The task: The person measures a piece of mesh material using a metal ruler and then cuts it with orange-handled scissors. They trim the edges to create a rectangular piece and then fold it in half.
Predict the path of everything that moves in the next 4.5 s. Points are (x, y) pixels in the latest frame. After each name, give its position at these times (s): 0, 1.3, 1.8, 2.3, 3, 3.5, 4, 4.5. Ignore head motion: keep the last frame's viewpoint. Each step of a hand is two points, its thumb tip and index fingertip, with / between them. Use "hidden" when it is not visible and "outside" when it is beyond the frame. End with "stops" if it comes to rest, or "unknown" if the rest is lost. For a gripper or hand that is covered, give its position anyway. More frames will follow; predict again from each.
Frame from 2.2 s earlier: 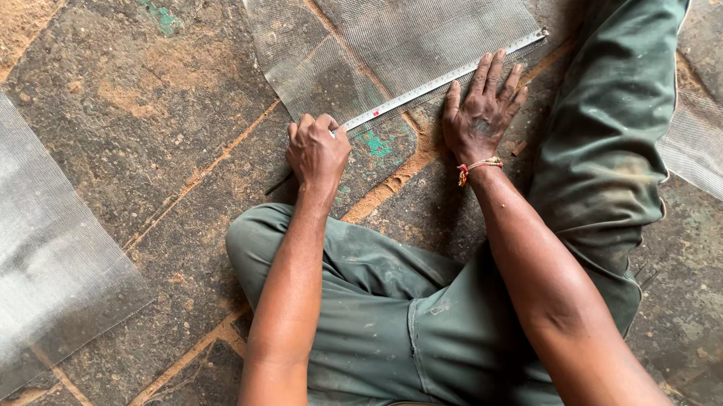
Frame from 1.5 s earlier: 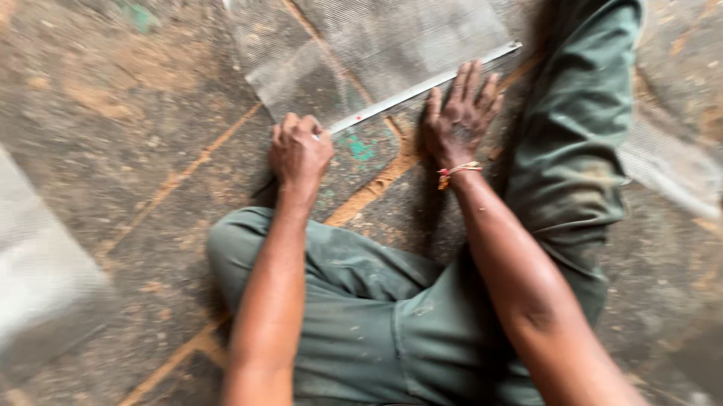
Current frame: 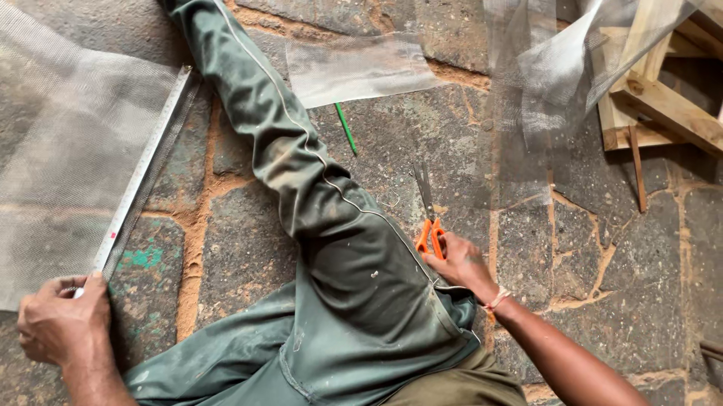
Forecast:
orange-handled scissors: (429, 217) (422, 220) (420, 218) (432, 194) (185, 278) (190, 286) (199, 285) (207, 285)
blue tape measure with metal tape: (141, 173) hidden hidden (143, 180) (156, 162) (156, 162) (154, 165) (149, 166)
right hand: (426, 253)/(444, 247) (415, 245)/(431, 230) (416, 247)/(432, 237) (443, 216)/(441, 224) (211, 311)/(212, 294) (210, 291)/(226, 303) (220, 299)/(233, 301) (230, 306)/(244, 300)

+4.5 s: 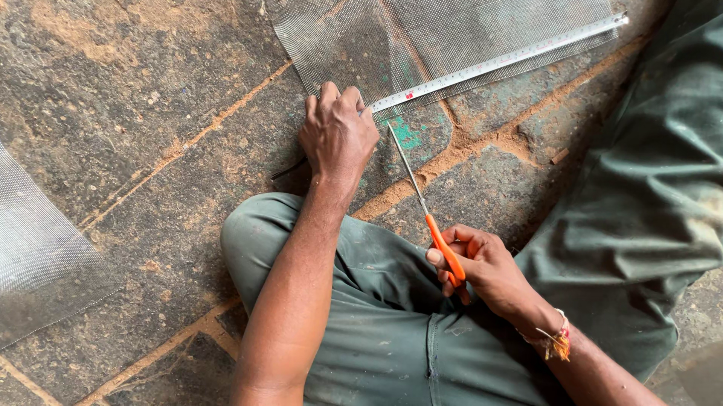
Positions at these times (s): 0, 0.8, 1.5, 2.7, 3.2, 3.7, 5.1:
orange-handled scissors: (427, 213) (427, 211) (429, 205) (429, 201) (434, 199) (460, 182) (457, 185)
blue tape measure with metal tape: (490, 65) (490, 65) (477, 71) (475, 72) (474, 73) (470, 73) (457, 79)
right hand: (432, 253)/(437, 256) (433, 257)/(434, 253) (437, 247)/(432, 250) (440, 240)/(434, 245) (449, 235)/(443, 243) (485, 217)/(483, 226) (483, 213)/(476, 226)

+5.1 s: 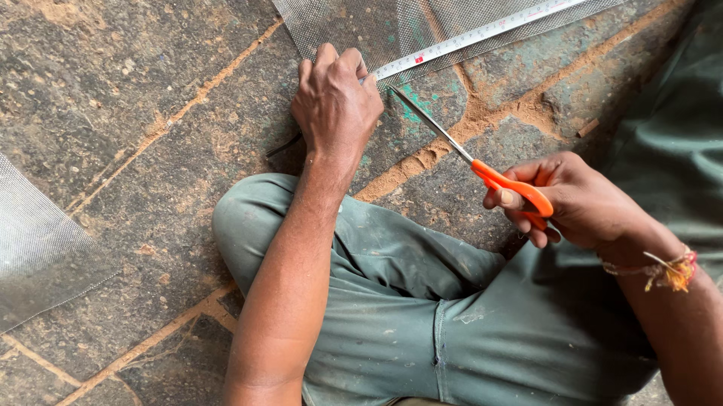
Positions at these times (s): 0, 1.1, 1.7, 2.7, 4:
orange-handled scissors: (471, 161) (463, 170) (460, 173) stops
blue tape measure with metal tape: (474, 36) (472, 35) (471, 36) (456, 39) (274, 106)
left hand: (372, 82)/(358, 81) (372, 79)/(358, 77) (373, 80)/(359, 75) (369, 79)/(357, 80) (378, 97)/(376, 52)
right hand: (499, 193)/(491, 206) (482, 208)/(479, 222) (477, 213)/(474, 223) (479, 213)/(472, 221) (480, 218)/(471, 224)

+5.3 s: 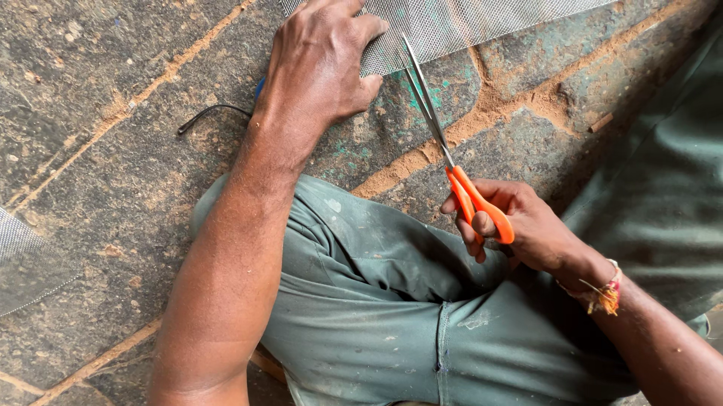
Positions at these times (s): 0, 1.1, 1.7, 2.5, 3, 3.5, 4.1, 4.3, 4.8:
orange-handled scissors: (450, 162) (421, 139) (421, 135) (424, 134) (424, 128) (425, 123) (424, 116) stops
wire mesh sheet: (435, 23) (435, 23) (435, 23) (435, 23) (432, 1) stops
left hand: (375, 73)/(378, 27) (371, 68)/outside (371, 69)/outside (342, 29)/(307, 13) (360, 43)/(369, 48) (366, 42)/(368, 47) stops
right hand: (475, 221)/(447, 211) (432, 195)/(422, 190) (429, 187)/(422, 187) (433, 190)/(427, 187) (435, 192)/(428, 185) (439, 185)/(425, 181) (446, 183)/(425, 174) (443, 180)/(423, 173) (437, 177)/(426, 174)

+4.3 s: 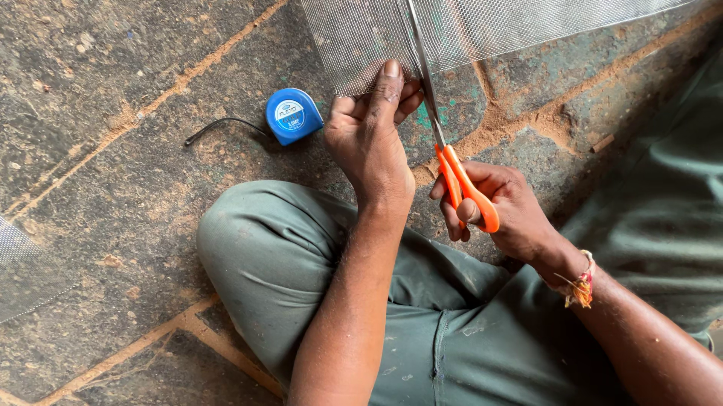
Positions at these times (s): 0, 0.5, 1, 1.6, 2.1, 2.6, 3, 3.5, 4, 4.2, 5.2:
orange-handled scissors: (439, 140) (439, 140) (438, 141) (440, 141) (442, 143) (449, 144) (456, 154) (444, 207) (460, 171) (445, 148) (468, 186)
wire mesh sheet: (452, 28) (450, 28) (449, 28) (458, 22) (456, 23) (464, 16) (501, 3) outside outside outside outside
left hand: (389, 70)/(391, 75) (388, 71)/(389, 78) (387, 73)/(388, 79) (387, 69)/(387, 78) (388, 71)/(386, 81) (372, 64)/(370, 61) (396, 66)/(361, 43) (389, 88)/(341, 83) (377, 65)/(342, 44) (376, 56)/(347, 30) (395, 97)/(300, 53)
right hand: (462, 208)/(438, 197) (455, 205)/(440, 198) (452, 206)/(443, 200) (450, 209)/(449, 203) (454, 214)/(454, 204) (462, 214)/(459, 204) (467, 213)/(464, 209) (444, 237)/(444, 249) (461, 213)/(449, 221) (456, 195)/(452, 200) (559, 250)/(475, 265)

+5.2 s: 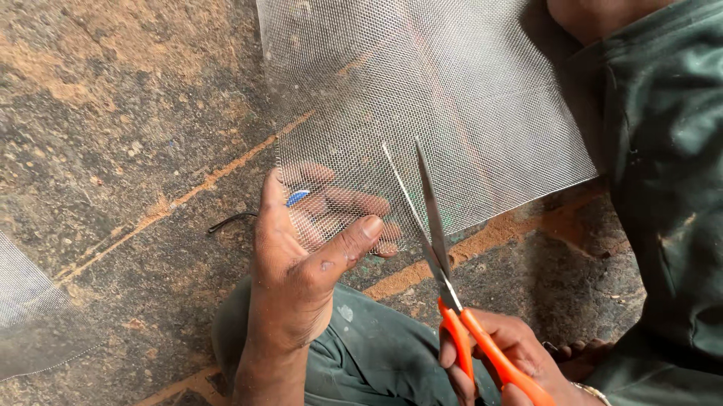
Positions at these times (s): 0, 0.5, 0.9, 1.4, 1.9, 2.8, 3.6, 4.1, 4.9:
orange-handled scissors: (444, 284) (430, 288) (429, 286) (429, 280) (430, 279) (432, 294) (430, 292) (427, 291) (425, 286)
left hand: (365, 223)/(295, 163) (368, 229)/(297, 175) (370, 229)/(303, 173) (383, 241)/(303, 186) (385, 241)/(307, 183) (381, 244)/(314, 188) (386, 241)/(317, 187) (381, 245)/(309, 196) (386, 251)/(318, 200)
right hand: (515, 374)/(449, 359) (493, 372)/(435, 359) (490, 372)/(433, 357) (485, 367)/(431, 350) (460, 355)/(430, 349) (502, 377)/(442, 374) (479, 378)/(432, 359) (461, 381)/(432, 366) (452, 372)/(417, 351)

